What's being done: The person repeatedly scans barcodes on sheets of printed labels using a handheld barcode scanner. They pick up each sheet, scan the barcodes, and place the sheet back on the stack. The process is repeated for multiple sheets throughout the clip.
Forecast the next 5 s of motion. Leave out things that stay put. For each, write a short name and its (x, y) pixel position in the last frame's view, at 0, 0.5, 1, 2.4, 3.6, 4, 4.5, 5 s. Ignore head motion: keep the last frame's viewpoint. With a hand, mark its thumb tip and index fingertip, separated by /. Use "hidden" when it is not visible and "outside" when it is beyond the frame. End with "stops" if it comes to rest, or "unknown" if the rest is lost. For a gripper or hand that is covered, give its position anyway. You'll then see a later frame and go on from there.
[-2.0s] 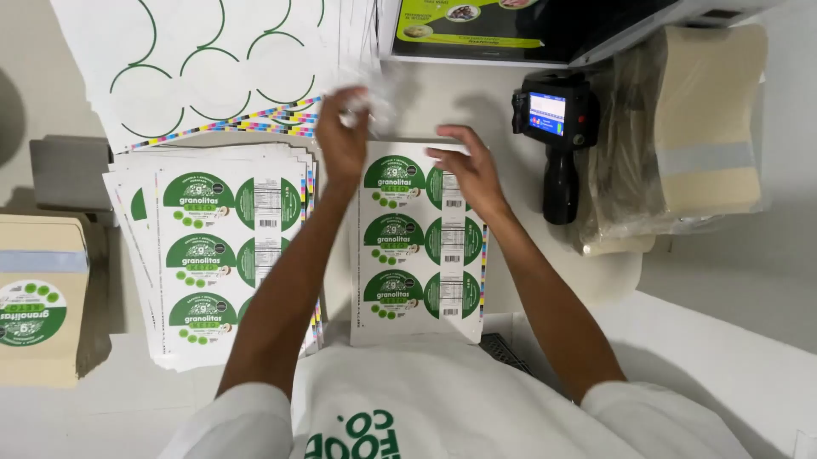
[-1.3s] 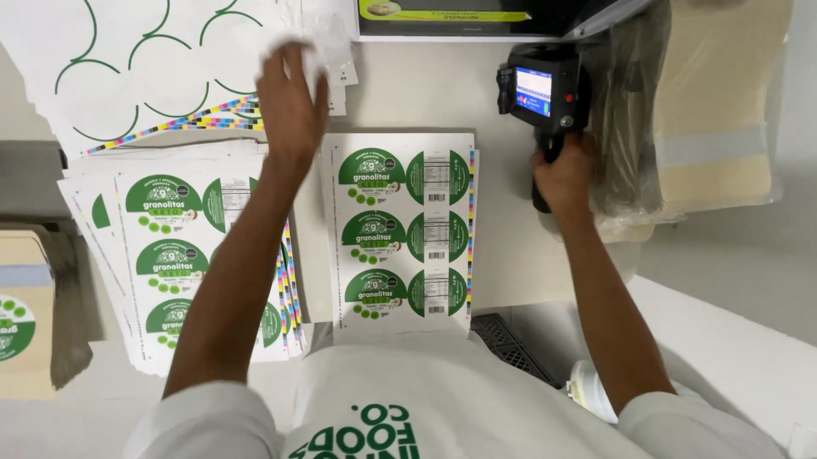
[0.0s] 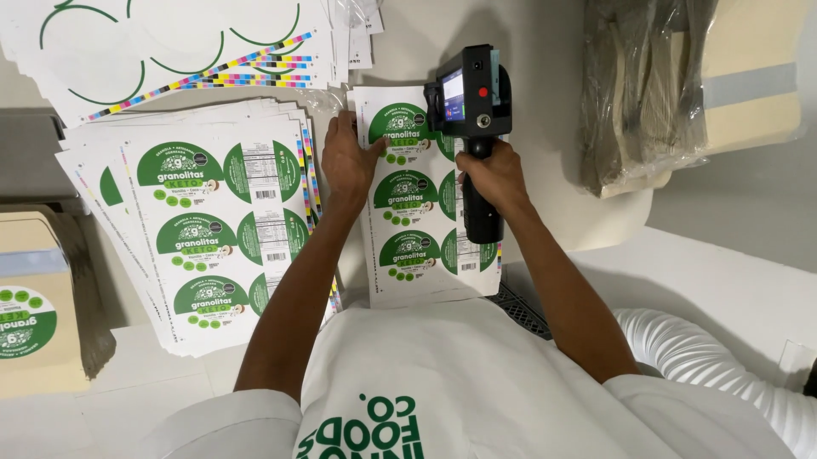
black handheld scanner: (475, 112) (544, 121) (478, 183) (533, 260) (478, 191) (529, 151) (487, 111) (518, 116)
sheet of green labels: (428, 198) (428, 198) (428, 198) (374, 194) (242, 229) (242, 229) (242, 229) hidden
sheet of green labels: hidden hidden hidden (473, 265) (473, 265) (473, 265) (427, 189) (277, 206)
left hand: (385, 143)/(357, 120) (388, 166)/(358, 140) (388, 168)/(360, 142) (308, 201)/(311, 195) (386, 123)/(361, 80) (393, 143)/(353, 105) (394, 162)/(363, 130) (208, 204)/(202, 224)
right hand: (456, 158)/(467, 162) (511, 162)/(518, 168) (462, 227)/(470, 237) (502, 289)/(513, 298) (467, 232)/(464, 238) (507, 193)/(506, 195) (468, 155)/(473, 158) (496, 167)/(497, 160)

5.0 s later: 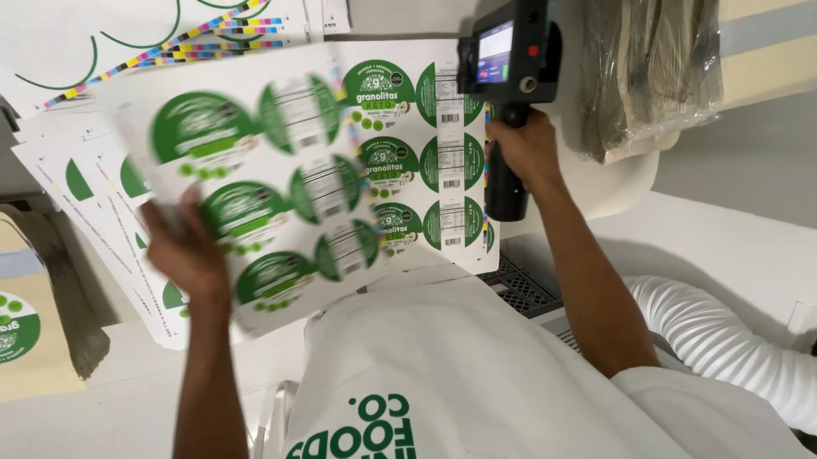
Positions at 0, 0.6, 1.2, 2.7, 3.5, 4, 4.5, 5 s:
black handheld scanner: (513, 77) (498, 67) (457, 150) (520, 232) (508, 214) (455, 155) (502, 101) (479, 70)
sheet of green labels: (255, 191) (226, 210) (226, 210) (226, 210) hidden hidden hidden hidden
sheet of green labels: (421, 156) (421, 156) (421, 156) (342, 177) (210, 203) stops
left hand: (182, 193)/(178, 214) (368, 92)/(342, 23) (372, 90)/(341, 35) (277, 222)/(267, 217) (360, 169)/(329, 155) (354, 173)/(339, 170) (354, 179)/(344, 177) (356, 180)/(343, 177)
right hand: (491, 135)/(492, 128) (475, 123)/(479, 116) (445, 202)/(445, 210) (491, 264)/(497, 279) (486, 254)/(487, 267) (442, 202)/(452, 217) (479, 149)/(484, 160) (461, 119)/(466, 122)

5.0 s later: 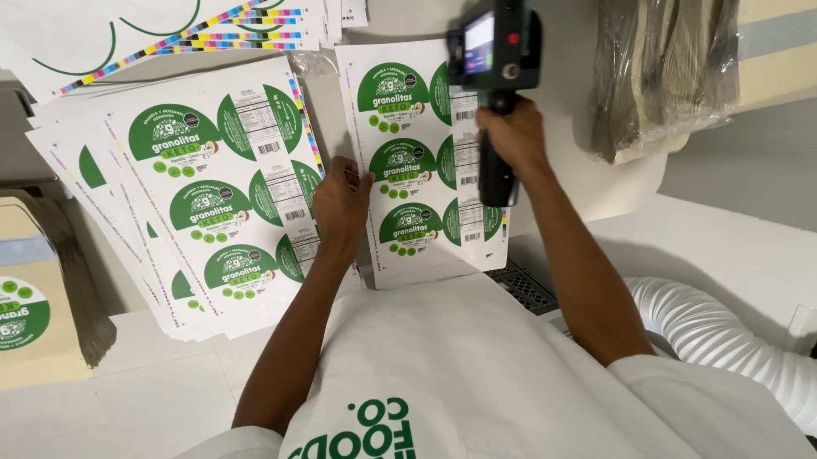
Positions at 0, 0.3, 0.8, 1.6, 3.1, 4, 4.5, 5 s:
black handheld scanner: (497, 70) (540, 88) (495, 93) (492, 173) (508, 246) (489, 181) (540, 139) (503, 95)
sheet of green labels: (424, 161) (331, 168) (225, 198) (225, 198) (225, 198) hidden hidden hidden
sheet of green labels: hidden (446, 176) (446, 176) (446, 176) (270, 196) (241, 201) stops
left hand: (370, 177)/(358, 174) (257, 197)/(248, 190) (328, 142)/(306, 111) (381, 102)/(366, 73) (223, 213)/(208, 221) (392, 111)/(373, 58) (402, 115)/(366, 78) (396, 126)/(369, 102)
right hand: (478, 119)/(482, 122) (509, 137)/(513, 144) (477, 149)/(480, 145) (478, 221)/(478, 226) (487, 283)/(491, 291) (478, 227)/(475, 231) (515, 186)/(514, 185) (484, 141)/(490, 148)

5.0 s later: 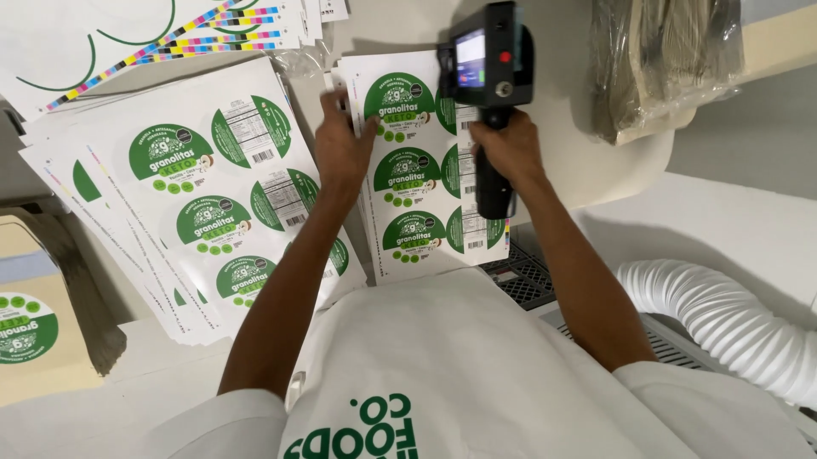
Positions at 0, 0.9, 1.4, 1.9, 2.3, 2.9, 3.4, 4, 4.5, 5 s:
black handheld scanner: (489, 79) (436, 71) (522, 109) (461, 155) (523, 182) (487, 221) (542, 216) (540, 217) (467, 228) (493, 169)
sheet of green labels: (428, 168) (226, 202) (226, 202) (226, 202) (226, 202) (226, 202) (226, 202) hidden hidden hidden
sheet of green labels: hidden (410, 162) (410, 162) (410, 162) (410, 162) (410, 162) (418, 161) (285, 168) (216, 195) (216, 195)
left hand: (381, 119)/(351, 96) (265, 161)/(231, 159) (355, 161)/(338, 158) (354, 163)/(341, 165) (351, 166)/(345, 167) (351, 157)/(314, 121) (352, 83)/(325, 41) (208, 182)/(189, 178) (309, 178)/(275, 162) (365, 174)/(349, 167)
right hand: (472, 129)/(480, 135) (426, 124)/(432, 129) (490, 158)/(498, 169) (445, 199)/(457, 213) (497, 227)/(506, 239) (477, 256)/(483, 269) (521, 259)/(514, 263) (510, 252)/(521, 267) (458, 263)/(465, 278) (475, 208)/(488, 226)

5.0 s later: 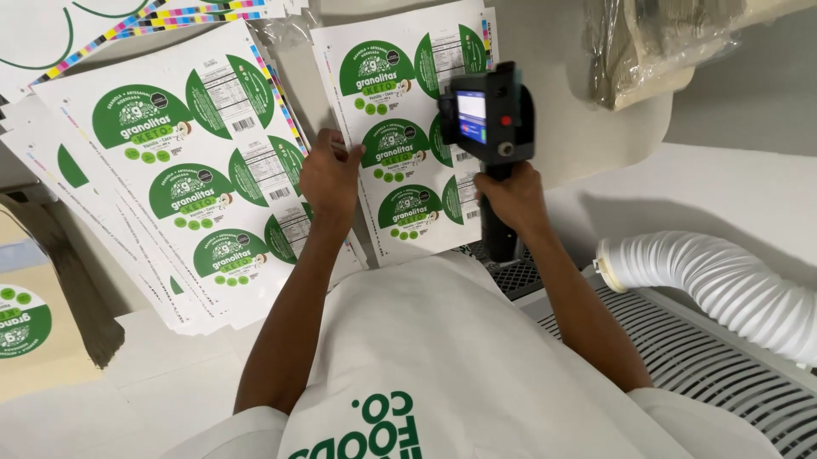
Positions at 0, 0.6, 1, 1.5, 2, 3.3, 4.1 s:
black handheld scanner: (492, 135) (508, 79) (448, 34) (516, 33) (533, 57) (640, 61) (619, 82)
sheet of green labels: (415, 138) (415, 138) (412, 133) (251, 161) (219, 181) stops
sheet of green labels: hidden hidden hidden (423, 137) (424, 138) (421, 99) (429, 127)
left hand: (361, 149)/(344, 142) (359, 147)/(342, 141) (359, 149)/(341, 147) (165, 196)/(164, 205) (389, 89)/(358, 34) (393, 167)/(382, 166) (401, 60)/outside
right hand: (475, 176)/(489, 194) (482, 125)/(495, 141) (439, 95)/(446, 102) (497, 96)/(497, 92) (504, 118)/(505, 113) (583, 123)/(583, 108) (583, 146)/(568, 129)

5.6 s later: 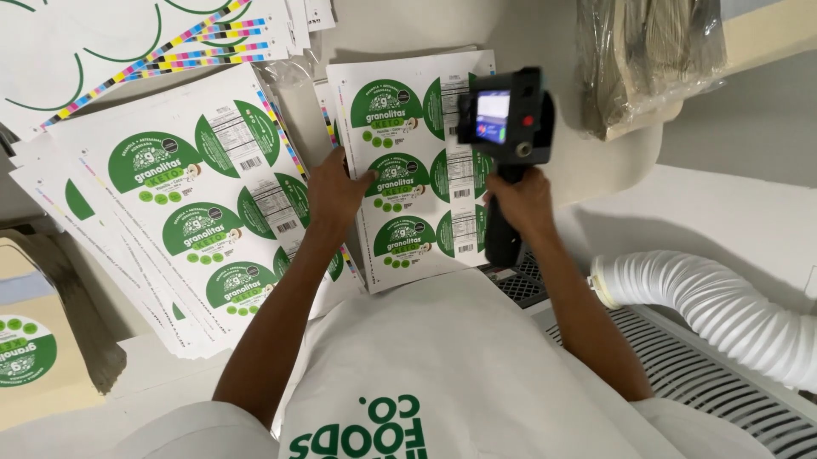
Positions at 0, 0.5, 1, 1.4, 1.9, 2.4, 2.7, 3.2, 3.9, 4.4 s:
black handheld scanner: (511, 138) (498, 163) (479, 231) (518, 232) (474, 242) (525, 212) (475, 175) (524, 136) (522, 80) (471, 82)
sheet of green labels: (419, 172) (419, 172) (419, 172) (421, 178) (228, 212) (223, 213) (223, 213) (223, 213) (223, 213) hidden
sheet of green labels: hidden hidden hidden hidden (419, 171) (419, 171) (419, 171) (419, 171) (425, 171) (220, 213)
left hand: (378, 172)/(352, 157) (382, 182)/(358, 166) (383, 187)/(354, 168) (374, 198)/(365, 190) (152, 251)/(152, 269) (302, 171)/(292, 162) (365, 105)/(340, 56) (375, 126)/(343, 111) (379, 169)/(364, 164) (163, 217)/(132, 245)
right hand: (484, 181)/(491, 196) (479, 205)/(490, 214) (466, 269)/(479, 280) (502, 266)/(506, 281) (467, 289)/(471, 293) (505, 258)/(504, 258) (467, 222)/(467, 224) (503, 186)/(500, 188) (494, 135)/(500, 137) (459, 142)/(461, 140)

